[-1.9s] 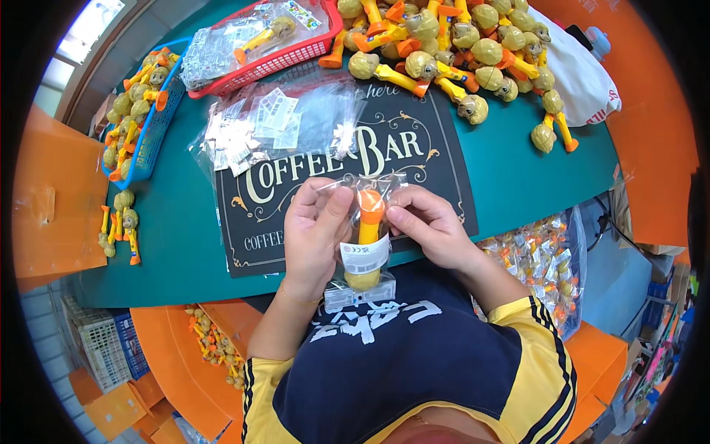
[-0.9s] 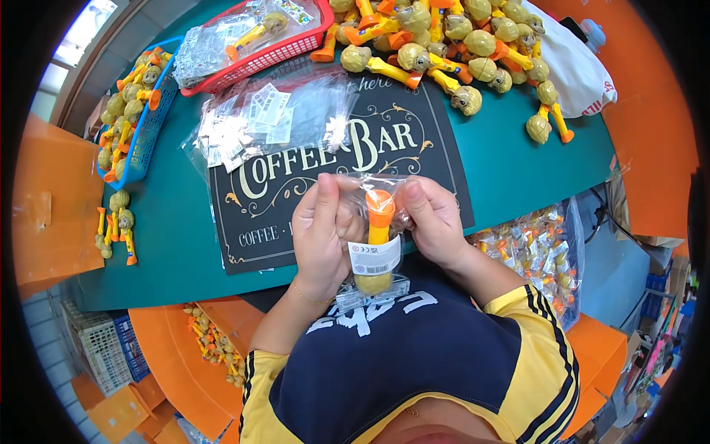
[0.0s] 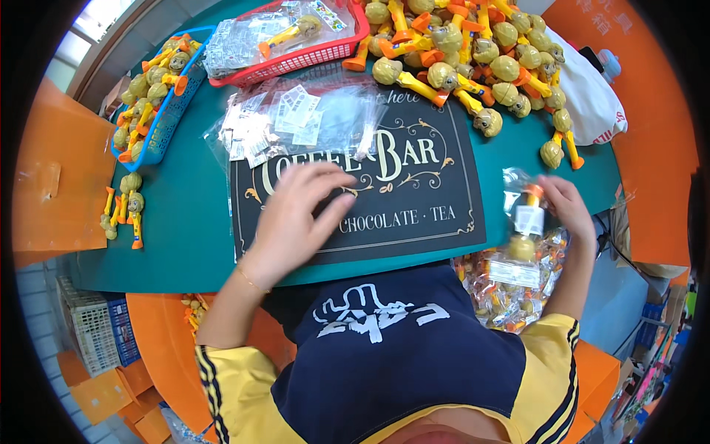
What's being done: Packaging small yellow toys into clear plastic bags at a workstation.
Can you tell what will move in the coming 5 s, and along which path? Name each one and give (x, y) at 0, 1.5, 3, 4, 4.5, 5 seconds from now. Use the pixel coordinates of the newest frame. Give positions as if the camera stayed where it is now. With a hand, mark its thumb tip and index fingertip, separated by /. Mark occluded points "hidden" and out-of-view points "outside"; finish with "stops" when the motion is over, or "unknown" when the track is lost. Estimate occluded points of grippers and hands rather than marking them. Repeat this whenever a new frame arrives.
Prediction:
yellow toy with orange base: (475, 109) (431, 176) (432, 179) (417, 230) (405, 232) (395, 216)
clear plastic bag with barcode label: hidden (333, 224) (344, 244) (337, 266) (358, 265) (361, 249)
left hand: (348, 196)/(350, 177) (394, 234)/(391, 215) (382, 225)/(377, 221) (379, 224)/(374, 212) (407, 203)/(404, 205) (393, 175)/(392, 179)
right hand: (538, 179)/(535, 196) (458, 204)/(450, 164) (451, 198)/(446, 175) (440, 238)/(433, 222) (427, 238)/(419, 222) (434, 203)/(433, 184)

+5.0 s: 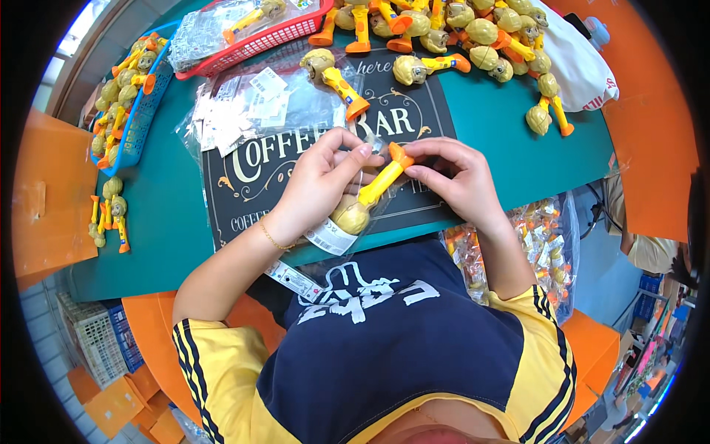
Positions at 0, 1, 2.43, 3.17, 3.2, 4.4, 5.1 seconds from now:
yellow toy with orange base: (372, 191) (345, 242) (352, 233) (346, 236) (346, 234) (352, 238) (360, 234)
clear plastic bag with barcode label: (338, 228) (343, 240) (346, 238) (343, 242) (343, 242) (349, 241) (355, 241)
left hand: (367, 148)/(367, 153) (385, 159)/(390, 158) (387, 151)/(390, 157) (388, 160)/(393, 156) (388, 160)/(392, 156) (380, 158)/(382, 156) (376, 157)/(383, 150)
right hand: (413, 175)/(411, 155) (400, 207)/(372, 157) (410, 197)/(399, 124) (390, 211)/(379, 151) (390, 209)/(380, 150) (418, 188)/(407, 147) (404, 159)/(401, 145)

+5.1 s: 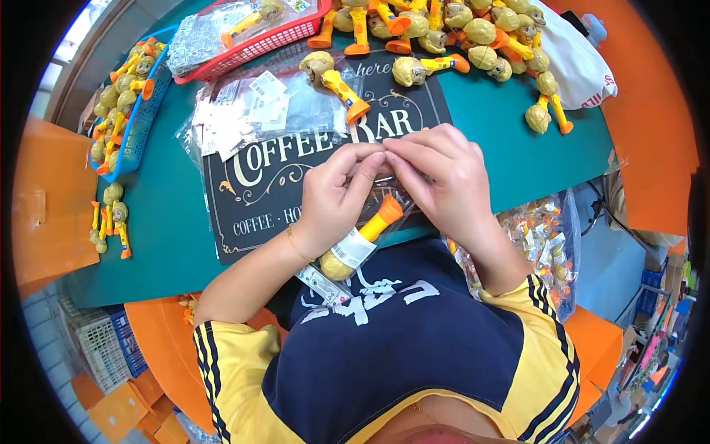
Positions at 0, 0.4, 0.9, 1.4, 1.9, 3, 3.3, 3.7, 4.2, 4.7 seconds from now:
yellow toy with orange base: (362, 236) (361, 233) (360, 213) (359, 214) (357, 232) (363, 219) (368, 215) (364, 215) (368, 214) (370, 220)
clear plastic bag with barcode label: (357, 243) (357, 241) (357, 220) (354, 222) (354, 240) (358, 226) (363, 223) (361, 222) (366, 222) (367, 228)
thin clear adhesive backing strip: (384, 150) (429, 140) hidden hidden hidden hidden hidden hidden hidden hidden
left hand: (376, 159)/(382, 152) (369, 159)/(375, 154) (313, 126)/(329, 126) (306, 131)/(325, 128) (331, 155)/(342, 146) (319, 138)/(334, 132) (352, 155)/(359, 144) (329, 151)/(336, 131) (327, 154)/(329, 146) (321, 166)/(329, 166)
right hand: (404, 161)/(400, 147) (455, 126)/(457, 121) (460, 233)/(460, 226) (465, 263)/(449, 255) (367, 216)/(361, 147) (392, 167)/(387, 156) (397, 162)/(388, 153) (390, 158)/(376, 147) (391, 155)/(378, 142) (406, 172)/(401, 179)

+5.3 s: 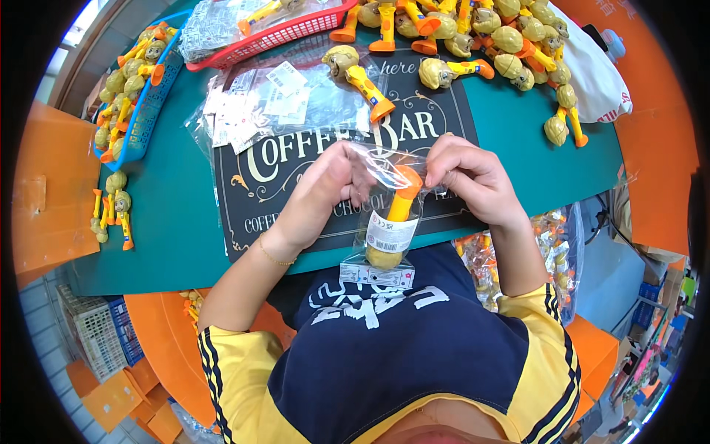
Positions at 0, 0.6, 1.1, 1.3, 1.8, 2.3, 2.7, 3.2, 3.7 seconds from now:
yellow toy with orange base: (395, 218) (400, 217) (396, 211) (395, 213) (391, 211) (388, 206) (379, 202) (463, 212) hidden
clear plastic bag with barcode label: (390, 226) (396, 225) (390, 220) (389, 222) (385, 219) (383, 213) (374, 211) (458, 219) hidden
left hand: (326, 149)/(370, 155) (375, 194)/(369, 168) (352, 158)/(363, 151) (370, 157)/(376, 154) (374, 147)/(379, 157) (359, 145)/(366, 155) (351, 143)/(357, 151) (388, 170)/(394, 177) (316, 126)/(304, 96)
right hand: (435, 177)/(431, 182) (445, 175)/(445, 186) (444, 173)/(439, 181) (447, 175)/(439, 184) (440, 160)/(434, 139) (423, 181)/(416, 182) (438, 167)/(426, 172) (482, 157)/(469, 173) (546, 197)/(552, 182)

